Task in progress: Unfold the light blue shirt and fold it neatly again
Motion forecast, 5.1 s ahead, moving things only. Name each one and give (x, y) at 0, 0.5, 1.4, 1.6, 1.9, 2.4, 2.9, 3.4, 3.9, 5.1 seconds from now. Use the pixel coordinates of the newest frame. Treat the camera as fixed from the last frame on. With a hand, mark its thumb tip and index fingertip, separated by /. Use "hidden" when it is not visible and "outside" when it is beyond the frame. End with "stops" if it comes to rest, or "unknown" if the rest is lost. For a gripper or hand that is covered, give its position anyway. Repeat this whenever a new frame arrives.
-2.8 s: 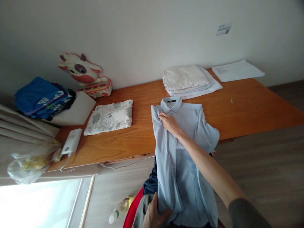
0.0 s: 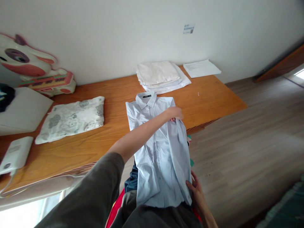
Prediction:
light blue shirt: (161, 151) (156, 151) (155, 149) (154, 148) (155, 148) (157, 149) (154, 150) (156, 149) (155, 149) (151, 135)
left hand: (181, 119)/(179, 120) (165, 120)/(162, 115) (166, 113)/(172, 108) (164, 109)/(167, 101) (165, 113)/(168, 103) (156, 116)/(156, 107) (141, 163)/(143, 167) (144, 182)/(144, 177) (139, 185)/(144, 179) (124, 141)/(123, 146)
right hand: (188, 180)/(187, 175) (182, 200)/(180, 187) (167, 194)/(159, 182) (172, 203)/(161, 189) (179, 205)/(168, 190) (173, 191)/(166, 186) (168, 162)/(172, 165) (175, 178)/(175, 180) (182, 189)/(177, 184) (181, 132)/(178, 127)

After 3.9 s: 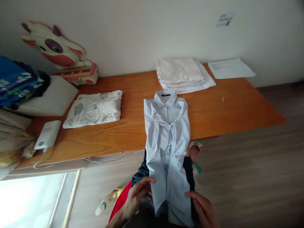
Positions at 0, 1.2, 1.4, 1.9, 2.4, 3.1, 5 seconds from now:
light blue shirt: (168, 152) (169, 139) (166, 121) (164, 125) (164, 129) (166, 127) (167, 127)
left hand: (149, 186)/(154, 181) (141, 142)/(139, 145) (150, 108)/(146, 105) (153, 137)/(142, 122) (151, 137)/(151, 129) (161, 125)/(160, 115) (155, 111)/(153, 114)
right hand: (193, 201)/(187, 194) (203, 142)/(200, 135) (183, 102)/(185, 99) (179, 130)/(183, 114) (184, 135)/(177, 121) (173, 123)/(171, 113) unknown

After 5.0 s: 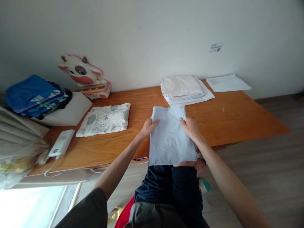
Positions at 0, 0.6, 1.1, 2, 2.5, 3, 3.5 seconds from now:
left hand: (160, 121)/(158, 124) (154, 122)/(151, 113) (153, 123)/(156, 120) (170, 123)/(167, 113) stops

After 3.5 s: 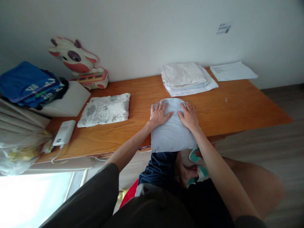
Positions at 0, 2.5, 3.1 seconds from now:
light blue shirt: (172, 125) (221, 155) (189, 65)
left hand: (172, 113)/(167, 104) (174, 132)/(176, 127) (155, 73)/(158, 74)
right hand: (179, 112)/(181, 104) (264, 165)/(276, 146) (225, 62)/(234, 55)

